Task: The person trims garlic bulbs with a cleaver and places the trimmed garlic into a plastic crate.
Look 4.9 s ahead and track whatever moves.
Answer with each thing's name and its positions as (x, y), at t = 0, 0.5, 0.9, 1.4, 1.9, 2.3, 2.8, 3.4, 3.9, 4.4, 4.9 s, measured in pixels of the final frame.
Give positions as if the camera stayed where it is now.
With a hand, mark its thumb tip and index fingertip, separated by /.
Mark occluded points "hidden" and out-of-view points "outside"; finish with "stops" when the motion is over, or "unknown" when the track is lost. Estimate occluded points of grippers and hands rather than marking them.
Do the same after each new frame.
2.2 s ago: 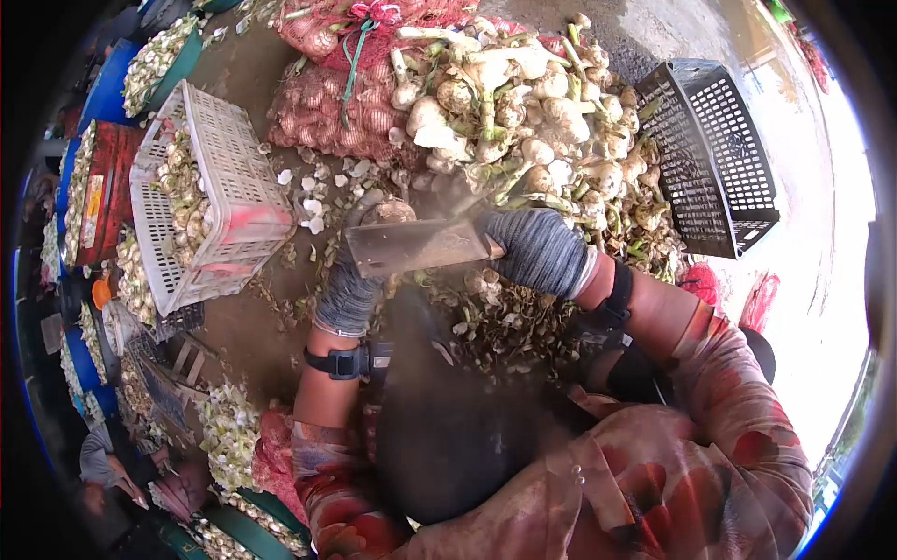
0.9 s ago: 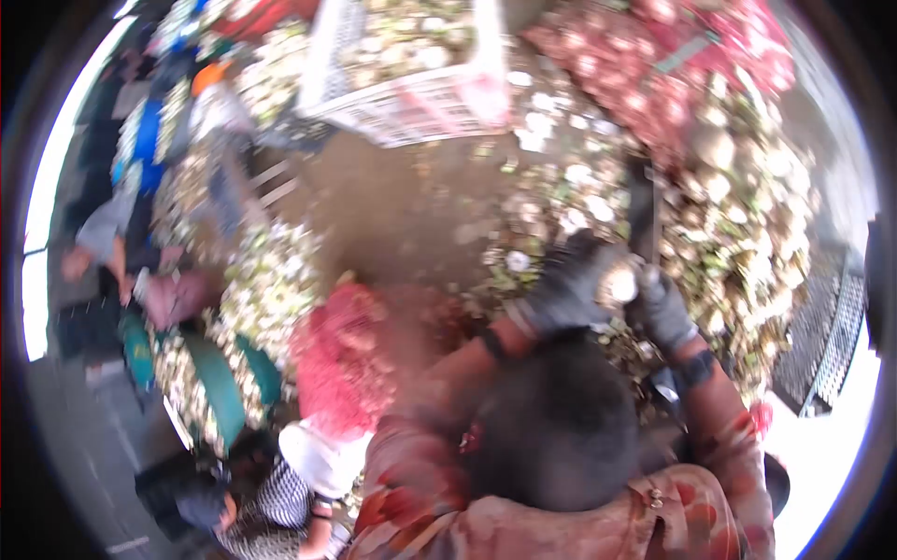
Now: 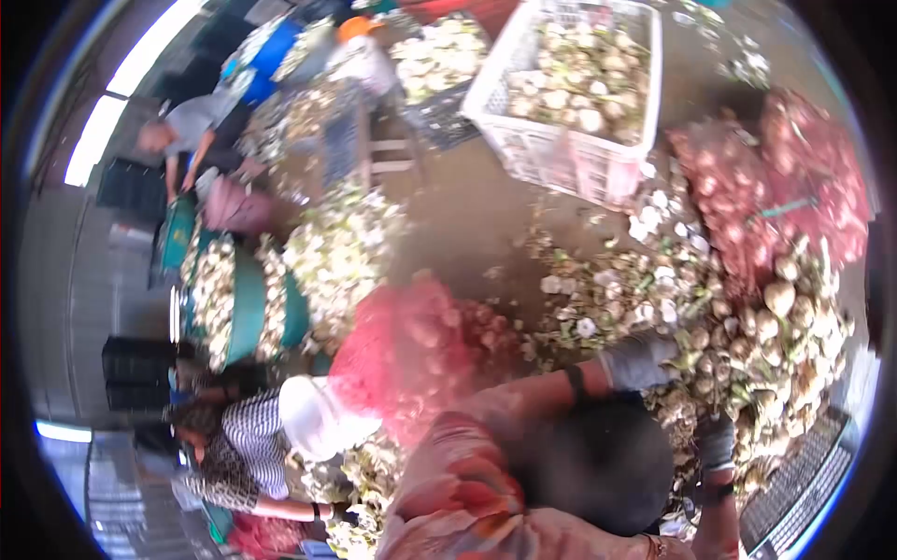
cleaver: (720, 381) (735, 331) (708, 324) (712, 340) (672, 378) (667, 371) (693, 391) (725, 405) (695, 376) (745, 338) (691, 376)
garlic bulb: (675, 358) (684, 342) (642, 335) (650, 345) (642, 348) (665, 339) (672, 345) hidden hidden hidden hidden
garlic bulb: hidden hidden hidden hidden hidden hidden hidden (709, 350) (706, 362) (701, 379) hidden
left hand: (675, 376)/(669, 363) (667, 362)/(670, 319) (649, 369)/(662, 324) (634, 392)/(641, 311) (648, 390)/(662, 350) (642, 371)/(657, 354) (668, 379)/(684, 324) (710, 364)/(721, 343) (684, 373)/(694, 357) (704, 392)/(716, 371) (691, 362)/(695, 355)
right hand: (704, 413)/(706, 411) (691, 382)/(698, 372) (684, 374)/(685, 376) (705, 382)/(695, 377) (680, 432)/(695, 418) (697, 416)/(701, 403) (700, 425)/(703, 423) (707, 436)/(715, 439) (691, 414)/(698, 409) (702, 380)/(708, 383) (679, 419)/(685, 416)

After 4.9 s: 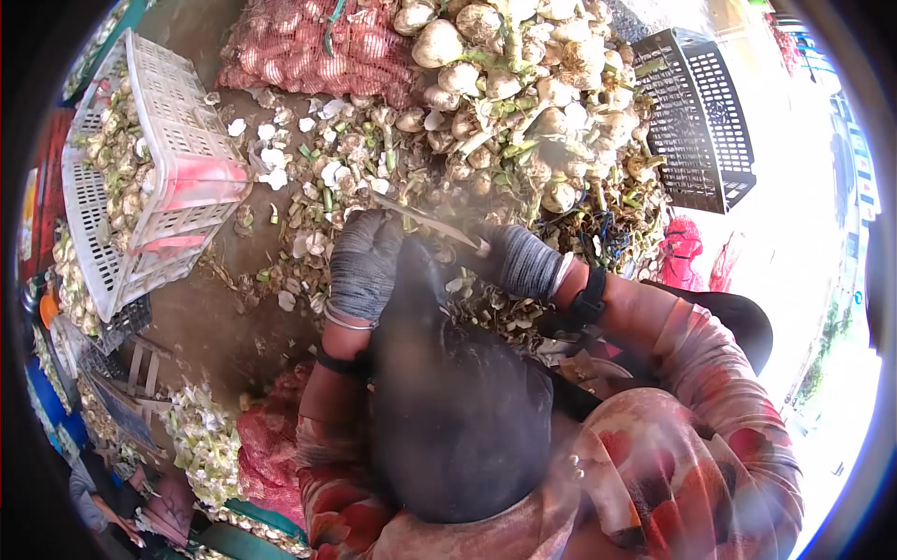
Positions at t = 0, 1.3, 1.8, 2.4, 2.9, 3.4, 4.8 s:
cleaver: (425, 221) (389, 272) (441, 205) (483, 207) (407, 238) (462, 200) hidden
garlic bulb: hidden (391, 230) (249, 249) hidden hidden hidden hidden
garlic bulb: hidden hidden hidden hidden (383, 211) (383, 244) hidden
left hand: (396, 228)/(393, 213) (413, 266)/(391, 215) (254, 261)/(262, 217) (394, 138)/(380, 108) (397, 242)/(382, 205) (414, 252)/(386, 216) (375, 92)/(363, 88)
right hand: (469, 262)/(472, 247) (470, 262)/(457, 248) (496, 228)/(494, 217) (510, 233)/(517, 218) (480, 244)/(472, 229) (481, 218)/(491, 214) (508, 208)/(508, 199)

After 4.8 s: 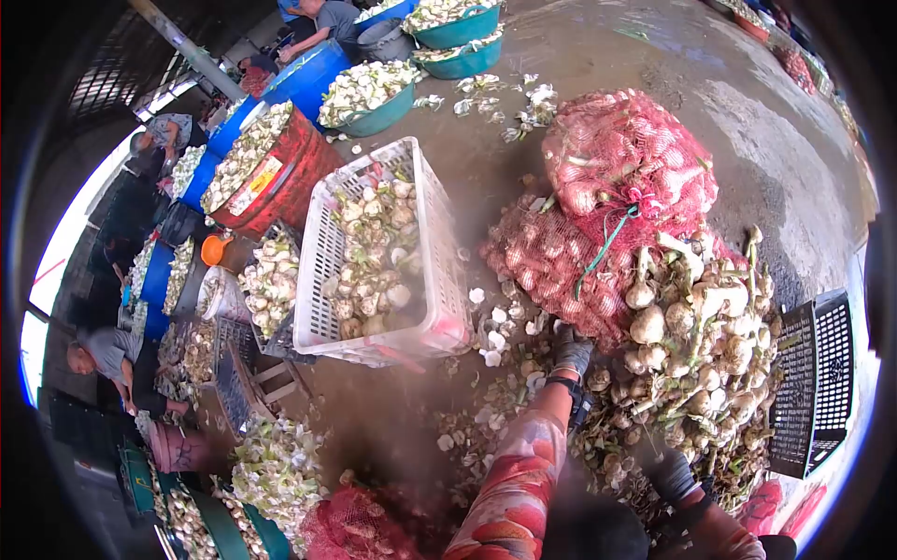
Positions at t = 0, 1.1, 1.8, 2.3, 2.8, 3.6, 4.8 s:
cleaver: hidden (635, 458) (642, 432) (644, 439) (579, 466) (676, 429) (745, 455)
garlic bulb: hidden (595, 403) (586, 450) (593, 497) (579, 444) (487, 466) hidden
red mesh bag of garlic: (357, 526) (357, 526) (357, 526) (357, 526) (357, 526) (357, 526) outside
left hand: (589, 327)/(582, 319) (589, 411)/(589, 392) (588, 468)/(589, 432) (590, 511)/(603, 469) (574, 472)/(572, 448) (487, 448)/(496, 444) outside/(359, 551)
right hand: (641, 458)/(644, 452) (628, 485)/(633, 480) (621, 480)/(626, 471) (596, 504)/(603, 484) (621, 490)/(631, 471) (643, 477)/(646, 471) (690, 505)/(694, 496)

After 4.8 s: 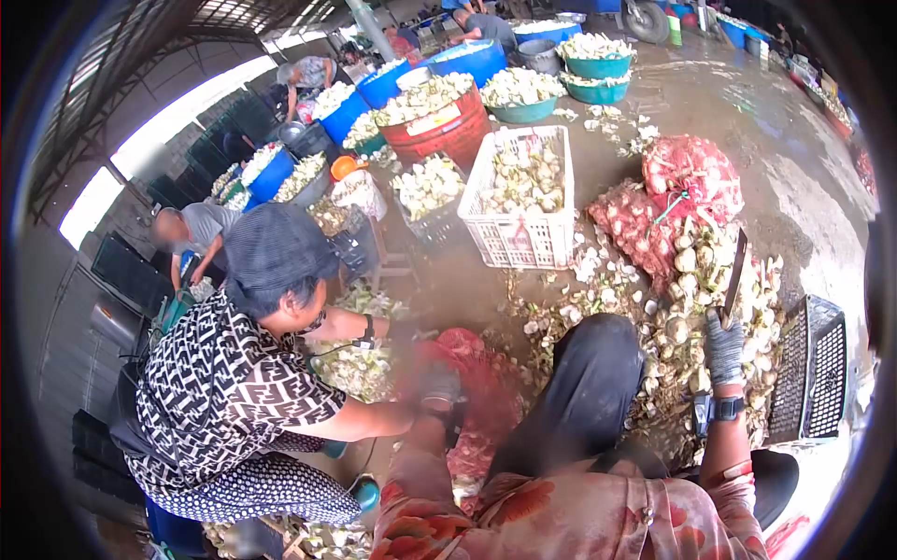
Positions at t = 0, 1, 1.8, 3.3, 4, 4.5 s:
cleaver: (734, 276) (640, 260) (649, 293) (623, 322) (655, 317) (644, 305)
garlic bulb: hidden (633, 259) (626, 288) (625, 325) (640, 273) (634, 302)
red mesh bag of garlic: (469, 395) (511, 321) stops
left hand: (457, 373)/(448, 365) (628, 271)/(631, 263) (632, 293)/(632, 283) (604, 344)/(612, 330) (644, 282)/(640, 274) (620, 327)/(628, 311)
right hand: (709, 314)/(711, 319) (651, 294)/(661, 298) (630, 310)/(629, 324) (650, 349)/(653, 342) (672, 340)/(676, 332) (669, 334)/(670, 330)

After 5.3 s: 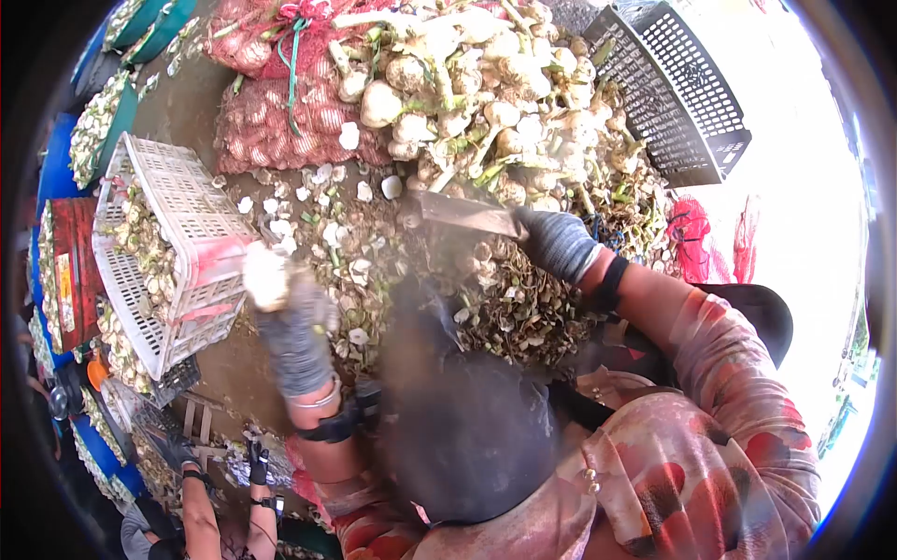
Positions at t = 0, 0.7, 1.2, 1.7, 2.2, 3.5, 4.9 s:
cleaver: (462, 214) (482, 199) (364, 260) (384, 180) (370, 256) (385, 321) (408, 209)
large garlic bulb: (380, 104) (392, 160) (413, 287) (364, 268) (363, 268) (380, 282) hidden
left hand: (287, 272)/(283, 250) (400, 163)/(378, 141) (413, 266)/(406, 244) (383, 274)/(359, 249) (369, 285)/(374, 265) (396, 343)/(374, 308) (403, 280)/(396, 259)
right hand: (520, 233)/(521, 222) (519, 236)/(524, 219) (437, 264)/(438, 247) (401, 246)/(418, 242) (421, 274)/(422, 252) (450, 284)/(438, 275) (436, 259)/(452, 240)

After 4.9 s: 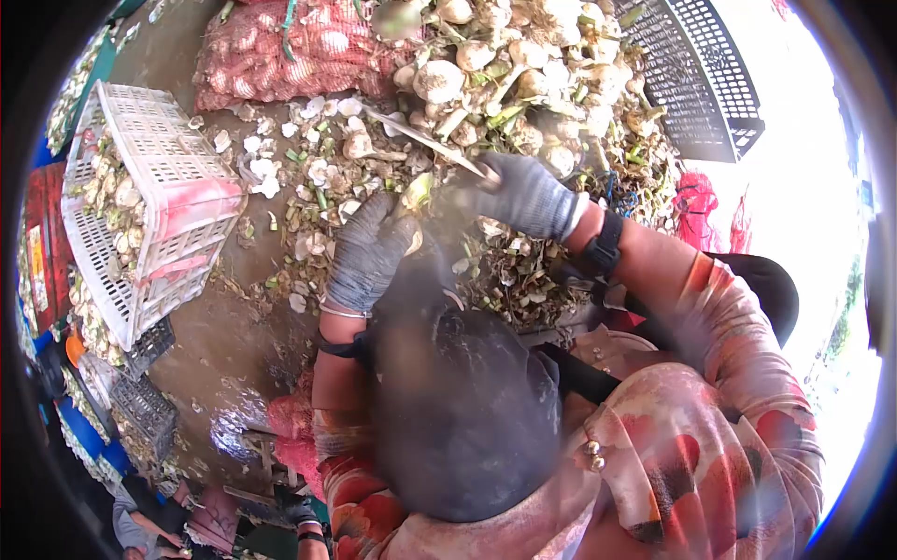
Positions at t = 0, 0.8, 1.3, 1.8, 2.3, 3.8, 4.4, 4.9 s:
cleaver: (423, 140) (392, 155) (379, 264) (398, 278) (459, 178) (355, 207) (389, 283) (459, 188)
garlic bulb: (405, 228) (368, 198) (392, 208) (389, 237) (120, 245) hidden hidden hidden
garlic bulb: (357, 143) (357, 143) (357, 143) (357, 143) (357, 143) (347, 227) (373, 239) (148, 264)
left hand: (413, 222)/(404, 198) (392, 217)/(361, 172) (396, 276)/(389, 243) (404, 286)/(398, 254) (190, 191)/(203, 165) (364, 230)/(365, 208) (387, 303)/(384, 273) (142, 290)/(146, 237)
right hand: (455, 199)/(470, 180) (440, 205)/(452, 186) (461, 236)/(448, 224) (456, 241)/(444, 223) (497, 203)/(502, 188) (405, 232)/(413, 205) (455, 235)/(438, 218) (512, 211)/(514, 197)

